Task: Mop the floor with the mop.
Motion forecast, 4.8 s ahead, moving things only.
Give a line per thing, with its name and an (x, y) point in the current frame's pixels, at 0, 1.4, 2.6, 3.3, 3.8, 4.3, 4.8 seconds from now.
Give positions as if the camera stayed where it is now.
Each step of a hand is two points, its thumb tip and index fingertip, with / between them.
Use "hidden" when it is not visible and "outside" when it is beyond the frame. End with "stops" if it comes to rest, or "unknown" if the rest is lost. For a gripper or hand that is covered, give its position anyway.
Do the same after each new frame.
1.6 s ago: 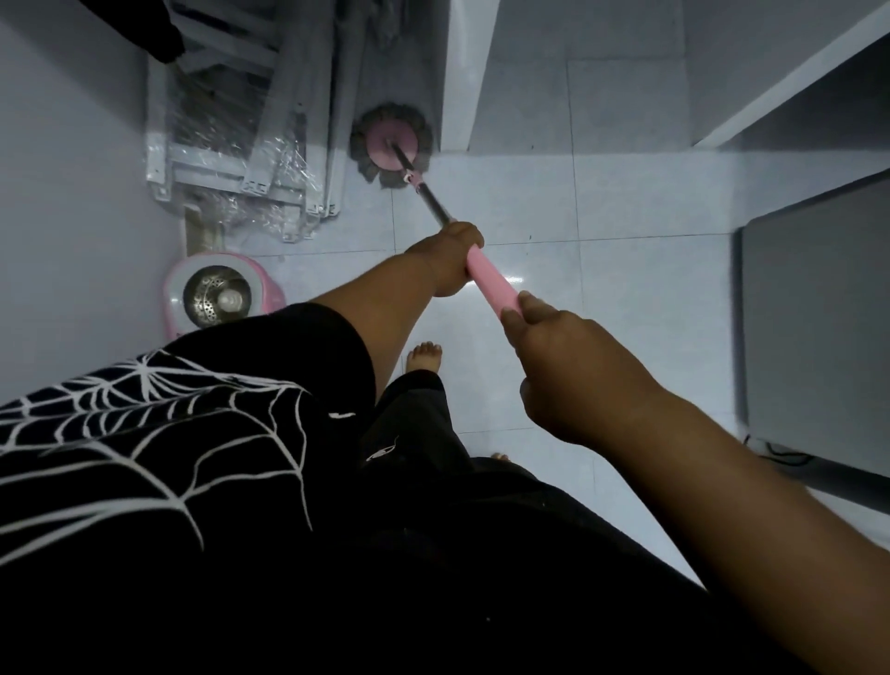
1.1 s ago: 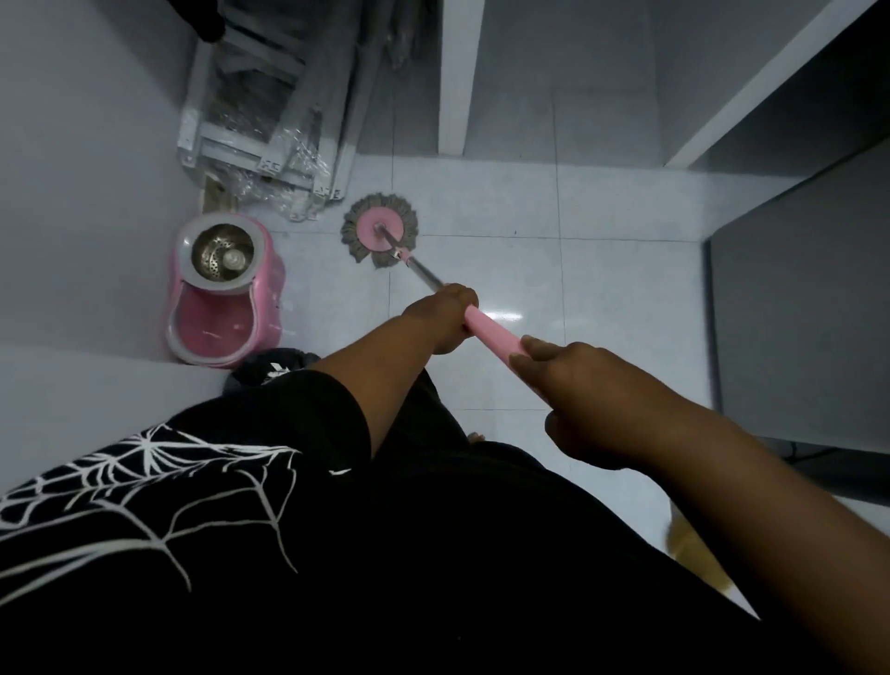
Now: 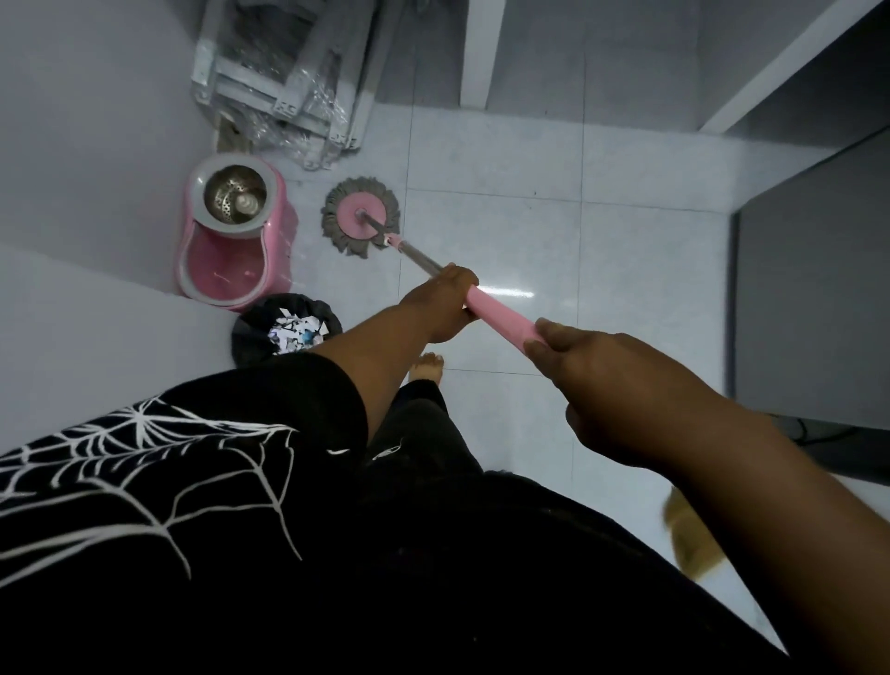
pink spin mop: (421, 259) (421, 301) (463, 514) (403, 229) (399, 255) (403, 536) (427, 510)
left hand: (475, 311)/(473, 284) (470, 345)/(470, 322) (504, 540)/(506, 517) (430, 297)/(443, 268) (426, 319)/(442, 292) (433, 591)/(452, 559) (445, 560)/(470, 529)
right hand: (580, 382)/(529, 337) (563, 441)/(527, 385) outside (431, 383)/(432, 323) (421, 434)/(435, 369) outside outside

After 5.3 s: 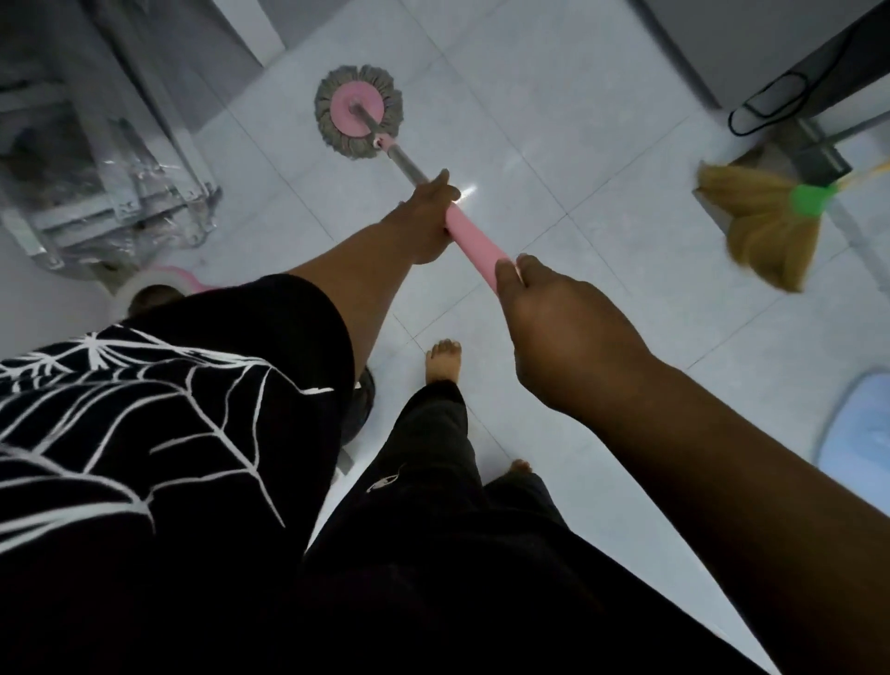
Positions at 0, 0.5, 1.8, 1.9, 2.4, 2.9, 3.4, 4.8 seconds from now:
pink spin mop: (407, 166) (461, 223) (515, 93) (497, 49) (550, 96) (711, 348) (694, 263) (579, 122)
left hand: (451, 228)/(453, 189) (488, 274)/(493, 234) (541, 179)/(542, 152) (521, 143)/(521, 113) (566, 182)/(565, 147) (710, 406)/(701, 369) (687, 330)/(685, 299) (581, 217)/(584, 193)
right hand: (516, 329)/(508, 255) (595, 406)/(578, 343) (668, 253)/(648, 178) (627, 197)/(616, 128) (699, 258)/(684, 192) outside outside/(871, 438) (705, 323)/(688, 253)

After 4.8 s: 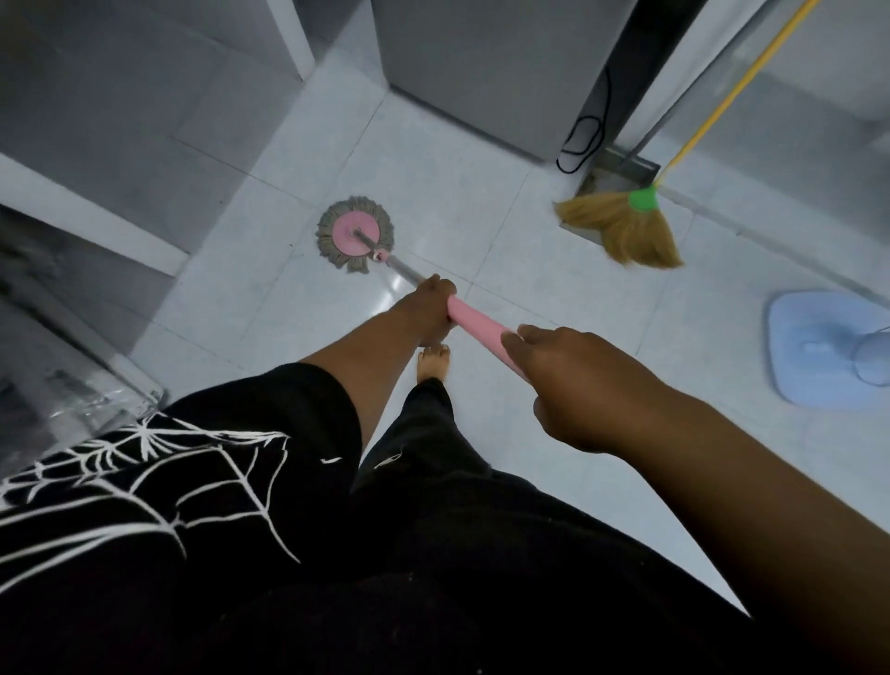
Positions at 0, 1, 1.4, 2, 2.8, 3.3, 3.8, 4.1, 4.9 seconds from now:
pink spin mop: (406, 271) (274, 180) (246, 141) (374, 262) (355, 108) (306, 11) (366, 147) (411, 209) (355, 33)
left hand: (452, 317)/(448, 297) (331, 247)/(332, 224) (310, 215)/(313, 197) (438, 307)/(433, 290) (394, 189)/(402, 172) (346, 109)/(357, 90) (406, 222)/(414, 203) (449, 277)/(456, 258) (381, 120)/(400, 101)
right hand: (538, 386)/(506, 342) (362, 250)/(341, 220) (327, 204)/(306, 162) (510, 366)/(479, 336) (412, 172)/(390, 129) (325, 47)/(319, 6) (425, 239)/(411, 212) (488, 327)/(471, 295) (353, 97)/(358, 83)

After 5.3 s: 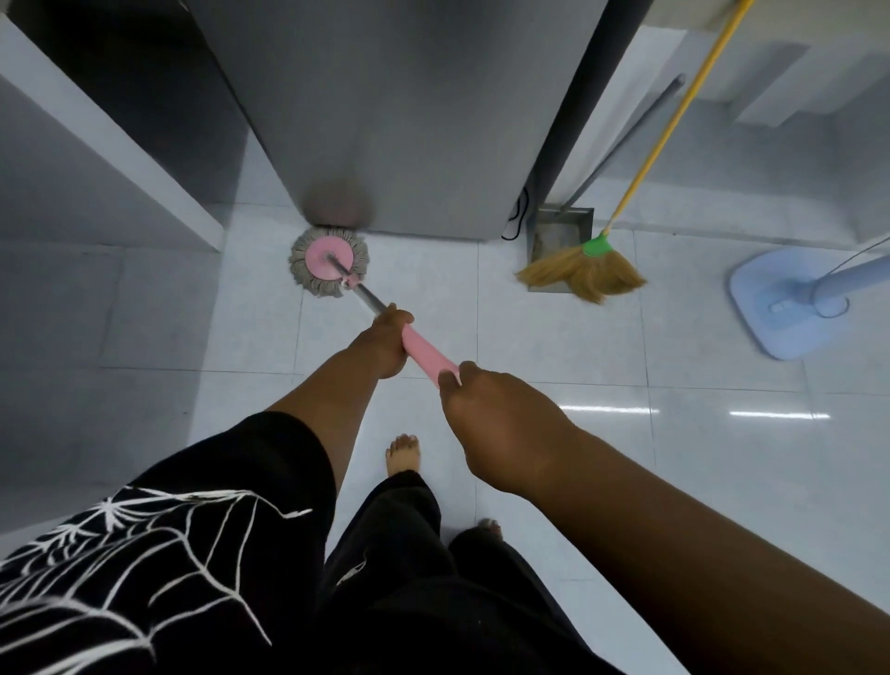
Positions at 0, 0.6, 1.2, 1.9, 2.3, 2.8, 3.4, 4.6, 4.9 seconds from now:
pink spin mop: (370, 298) (537, 463) (537, 443) (423, 277) (466, 391) (516, 488) (483, 325) (400, 544) (441, 430)
left hand: (402, 343)/(409, 313) (563, 481)/(557, 457) (563, 466)/(564, 443) (452, 343)/(458, 324) (497, 444)/(500, 426) (533, 539)/(539, 516) (490, 393)/(502, 378) (413, 611)/(432, 586) (445, 495)/(460, 481)
right hand: (459, 419)/(446, 382) (732, 661)/(697, 612) (727, 635)/(691, 588) (483, 401)/(481, 346) (575, 594)/(558, 531) outside (509, 487)/(527, 434) outside outside/(429, 617)

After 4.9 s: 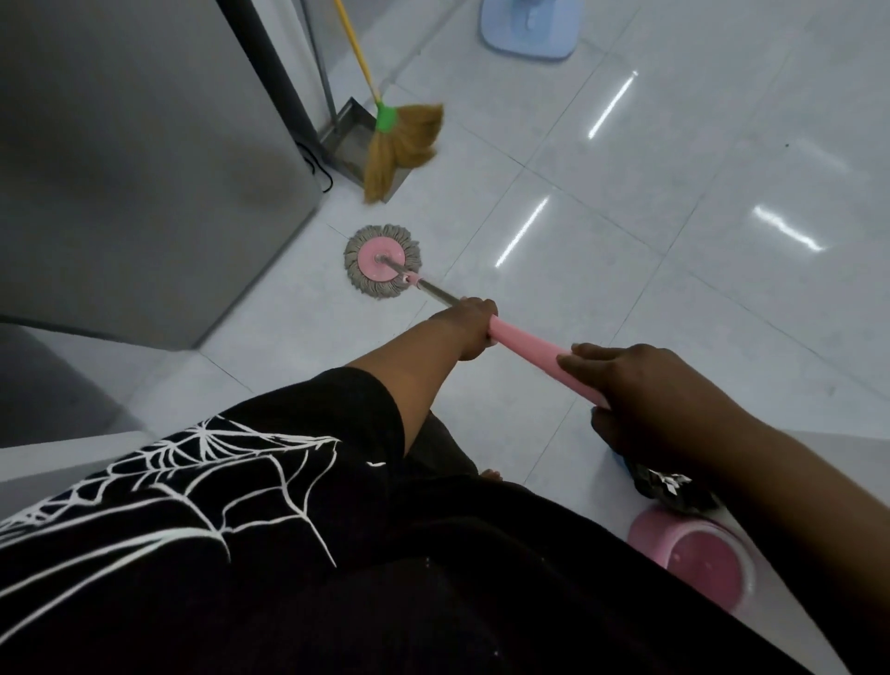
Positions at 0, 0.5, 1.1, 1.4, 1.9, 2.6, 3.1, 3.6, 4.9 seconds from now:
pink spin mop: (439, 294) (362, 196) (444, 389) (453, 417) (427, 238) (403, 270) (363, 401) (408, 239) (355, 391)
left hand: (492, 336)/(489, 320) (414, 255)/(414, 241) (491, 442)/(496, 422) (487, 469)/(496, 448) (454, 312)/(465, 297) (426, 344)/(440, 329) (389, 467)/(408, 448) (427, 316)/(444, 306) (374, 458)/(395, 441)
right hand: (598, 407)/(559, 366) (465, 274)/(445, 236) (550, 606)/(530, 528) (530, 658)/(518, 587) (443, 372)/(458, 316) (396, 429)/(414, 372) (312, 639)/(336, 565) (373, 377)/(395, 330) (259, 614)/(296, 546)

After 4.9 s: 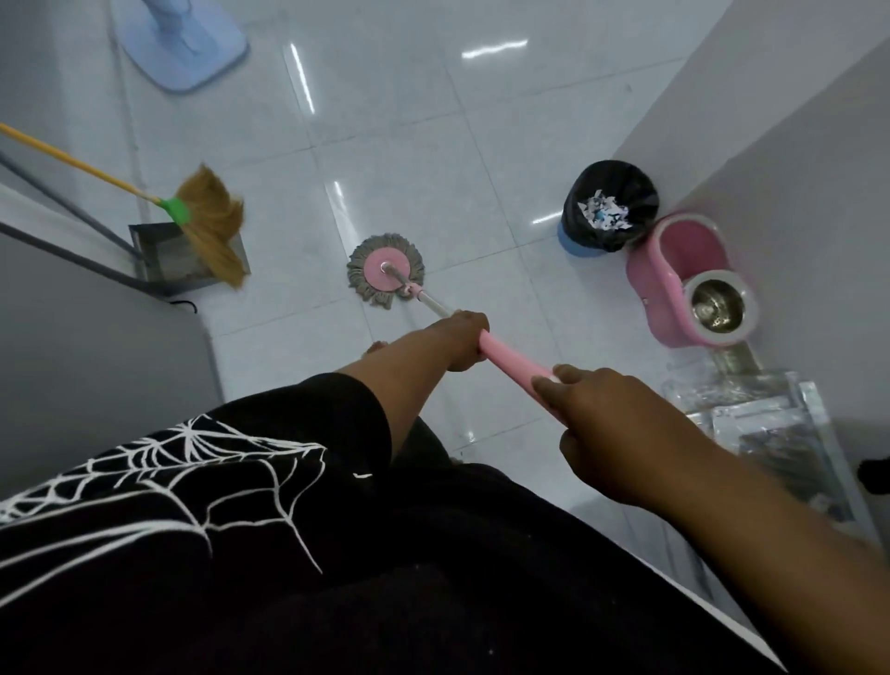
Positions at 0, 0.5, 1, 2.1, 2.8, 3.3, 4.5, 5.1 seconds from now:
pink spin mop: (434, 303) (403, 245) (338, 93) (478, 272) (434, 110) (434, 82) (540, 188) (510, 50)
left hand: (483, 353)/(480, 333) (450, 297)/(450, 282) (381, 163)/(384, 149) (505, 327)/(506, 308) (462, 181)/(465, 166) (457, 158)/(460, 145) (552, 257)/(556, 243) (518, 133)/(522, 121)
right hand: (565, 419)/(532, 378) (500, 335)/(482, 297) (406, 141)/(396, 119) (595, 381)/(572, 359) (506, 165)/(498, 145) (499, 139)/(493, 120) (637, 265)/(626, 238) (590, 90)/(581, 79)

